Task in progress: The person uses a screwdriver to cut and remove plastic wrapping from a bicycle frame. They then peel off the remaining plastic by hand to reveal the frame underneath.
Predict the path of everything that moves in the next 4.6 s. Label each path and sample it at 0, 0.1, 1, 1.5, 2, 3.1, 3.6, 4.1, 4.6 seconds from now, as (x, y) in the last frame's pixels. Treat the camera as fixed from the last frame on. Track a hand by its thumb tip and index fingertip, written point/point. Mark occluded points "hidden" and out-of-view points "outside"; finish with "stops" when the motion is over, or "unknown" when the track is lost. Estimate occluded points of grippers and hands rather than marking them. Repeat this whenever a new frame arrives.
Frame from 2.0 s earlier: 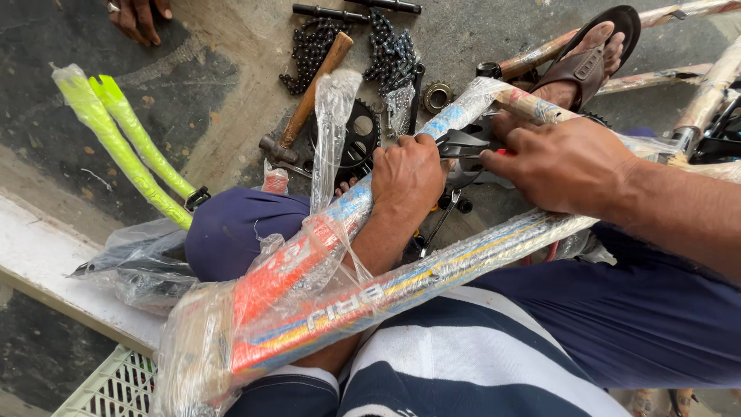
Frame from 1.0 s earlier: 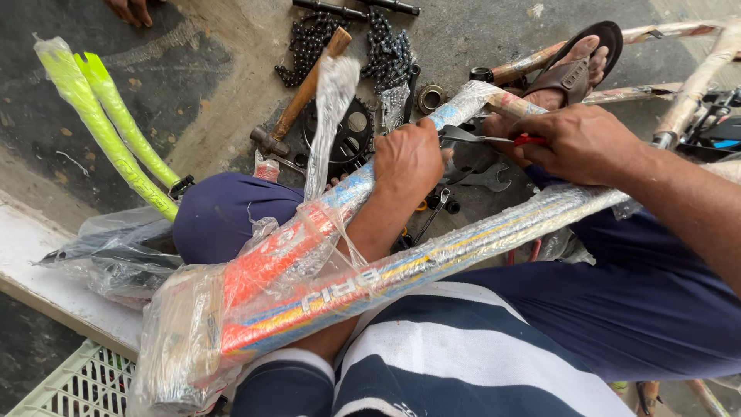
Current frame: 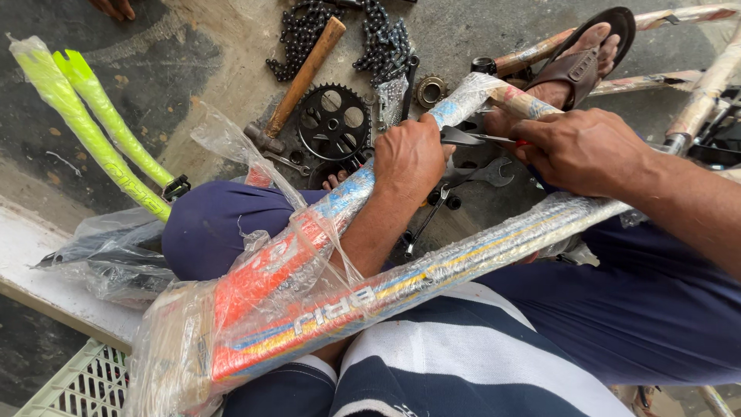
plastic-wrapped bicycle frame: (480, 197) (480, 198) (484, 221) (466, 129) (533, 136) (491, 74) (465, 53) (508, 5) outside
red-handled screwdriver: (512, 141) (513, 143) (518, 159) (683, 147) (506, 273) (410, 212) stops
left hand: (455, 150)/(422, 137) (456, 152)/(423, 137) (457, 163)/(425, 140) (433, 254)/(438, 222) (216, 330)/(142, 301) (121, 249)/(57, 218) (142, 302)/(102, 277) (265, 306)/(203, 284) (354, 168)/(260, 131)
right hand: (519, 152)/(518, 137) (520, 153)/(515, 136) (520, 153)/(518, 161) (657, 182)/(706, 153) (500, 301)/(518, 279) (424, 167)/(415, 141) (576, 39)/(564, 30) outside (599, 13)/outside

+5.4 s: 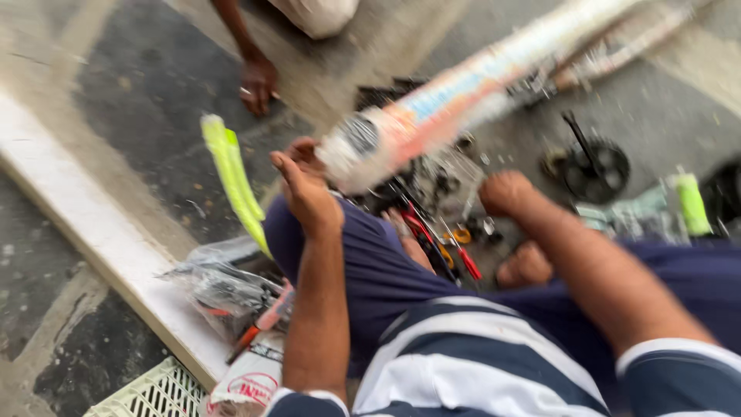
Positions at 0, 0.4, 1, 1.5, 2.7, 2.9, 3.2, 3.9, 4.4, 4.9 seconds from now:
plastic-wrapped bicycle frame: (533, 58) (555, 68) (573, 40) (579, 26) (543, 42) stops
large silver open-ended wrench: (492, 208) (492, 208) (492, 208) (492, 208) (492, 208) (492, 208) (492, 208) (492, 208) (475, 216) (458, 224)
strip of clear plastic wrap: (457, 180) (472, 183) (442, 173) (483, 237) (424, 210) (366, 245) (245, 333) hidden hidden hidden
left hand: (269, 154)/(307, 137) (293, 147)/(331, 136) (346, 185)/(334, 127) (389, 157)/(317, 133) (416, 219)/(431, 198) (373, 246)/(377, 227) (240, 334)/(243, 327) (282, 385)/(274, 379) (253, 322)/(240, 317) (339, 235)/(325, 216)
right hand: (487, 201)/(486, 202) (480, 190)/(482, 186) (434, 176)/(435, 171) (458, 212)/(456, 216) (430, 229)/(414, 211) (429, 242)/(409, 220) (442, 175)/(452, 161) (495, 197)/(497, 178) (476, 197)/(477, 195) (471, 211)/(466, 207)

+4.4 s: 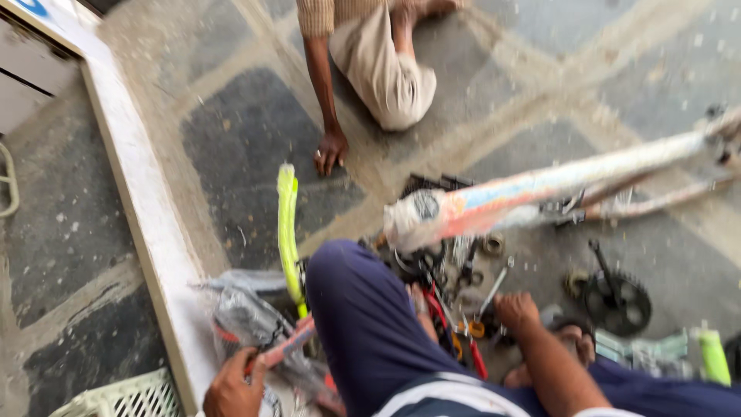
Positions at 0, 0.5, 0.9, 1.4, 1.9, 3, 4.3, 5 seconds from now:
plastic-wrapped bicycle frame: (585, 185) (585, 185) (602, 176) (613, 166) (607, 170) (610, 171) (604, 166) (596, 171)
large silver open-ended wrench: (494, 317) (474, 322) (536, 322) (486, 207) (476, 202) hidden (486, 191) (493, 195)
left hand: (262, 358)/(252, 350) (371, 294)/(364, 275) (431, 245)/(414, 205) (434, 240)/(415, 210) (428, 247)/(414, 216) (440, 246)/(422, 215) (433, 242)/(415, 213) (432, 245)/(415, 216)
right hand: (497, 300)/(498, 299) (489, 312)/(486, 307) (581, 363)/(558, 310) (524, 269)/(508, 231) (521, 266)/(518, 232) (593, 243)/(587, 238) (504, 261)/(509, 211) (516, 268)/(521, 228)

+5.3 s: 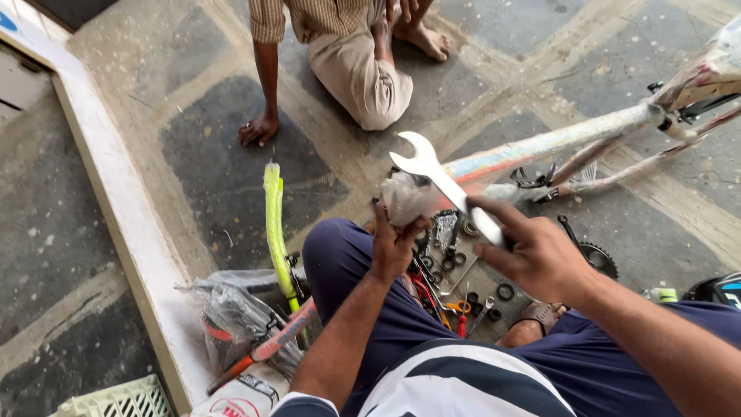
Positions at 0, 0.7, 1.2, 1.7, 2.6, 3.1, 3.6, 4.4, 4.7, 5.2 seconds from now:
plastic-wrapped bicycle frame: (562, 151) (564, 148) (572, 148) stops
large silver open-ended wrench: (454, 191) (454, 201) (497, 279) (472, 282) (468, 275) stops
left hand: (419, 218)/(407, 199) (399, 208)/(410, 192) (438, 198)/(410, 156) (440, 196)/(419, 164) (437, 165)/(421, 167) (399, 142)/(410, 139) (407, 182)/(403, 176) (414, 194)/(412, 192) (423, 189)/(416, 193) (417, 192)/(417, 191)
right hand: (482, 241)/(489, 221) (480, 257)/(493, 240) (520, 310)/(504, 275) (475, 286)/(466, 269) (445, 185)/(456, 152) (459, 190)/(466, 155) (459, 186)/(464, 149) (451, 186)/(454, 181) (454, 197)/(453, 188) (450, 200)/(454, 188)

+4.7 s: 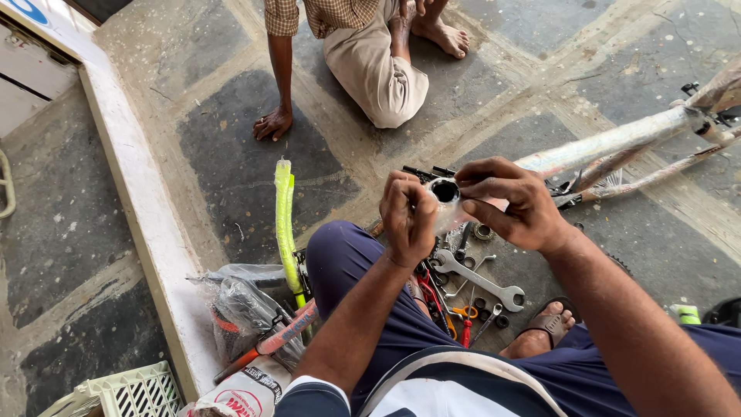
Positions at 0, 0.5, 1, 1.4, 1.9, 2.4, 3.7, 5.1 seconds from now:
plastic-wrapped bicycle frame: (596, 156) (597, 156) (598, 157) (594, 158) (571, 161) hidden (637, 150) (613, 88)
left hand: (430, 194)/(424, 198) (424, 197)/(425, 196) (432, 195)/(439, 169) (430, 195)/(444, 166) (346, 192)/(347, 182) (211, 365)/(220, 355) (439, 246)/(425, 198) (347, 243)/(321, 227)
right hand: (463, 203)/(462, 194) (458, 206)/(463, 194) (449, 213)/(449, 173) (437, 210)/(452, 168) (504, 231)/(521, 212) (488, 290)/(486, 267) (721, 89)/(710, 102) outside/(727, 49)

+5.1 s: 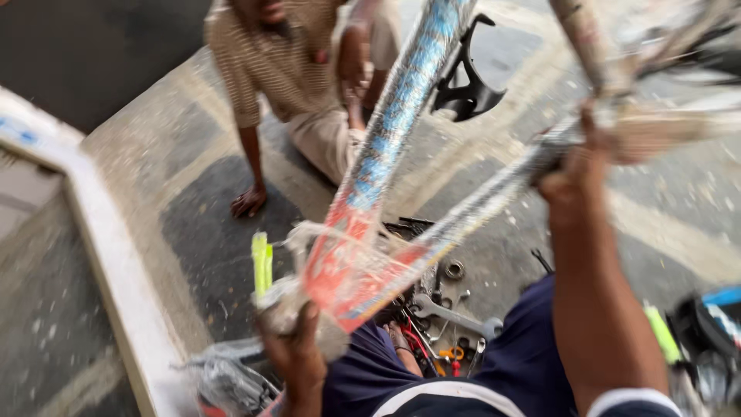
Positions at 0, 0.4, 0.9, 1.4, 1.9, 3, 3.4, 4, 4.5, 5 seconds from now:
plastic-wrapped bicycle frame: (486, 151) (531, 185) (522, 201) (475, 221) (473, 212) (470, 200) (475, 202) (471, 204) (478, 198) (473, 204)
large silver open-ended wrench: (457, 317) (457, 317) (457, 317) (457, 317) (445, 314) (382, 238) (384, 239) (448, 234) (532, 228) (502, 242)
left hand: (310, 307)/(286, 296) (328, 337)/(282, 302) (342, 317)/(305, 287) (345, 304)/(316, 273) (362, 294)/(329, 267) (375, 277)/(342, 243) stops
right hand: (582, 97)/(572, 107) (537, 150)/(520, 160) (563, 186)/(553, 190) (512, 262)/(528, 262) (455, 315)/(456, 309) (414, 298)/(407, 261) (409, 291)/(402, 256) (469, 251)/(466, 210) (469, 216)/(473, 175) (436, 234)/(436, 205)

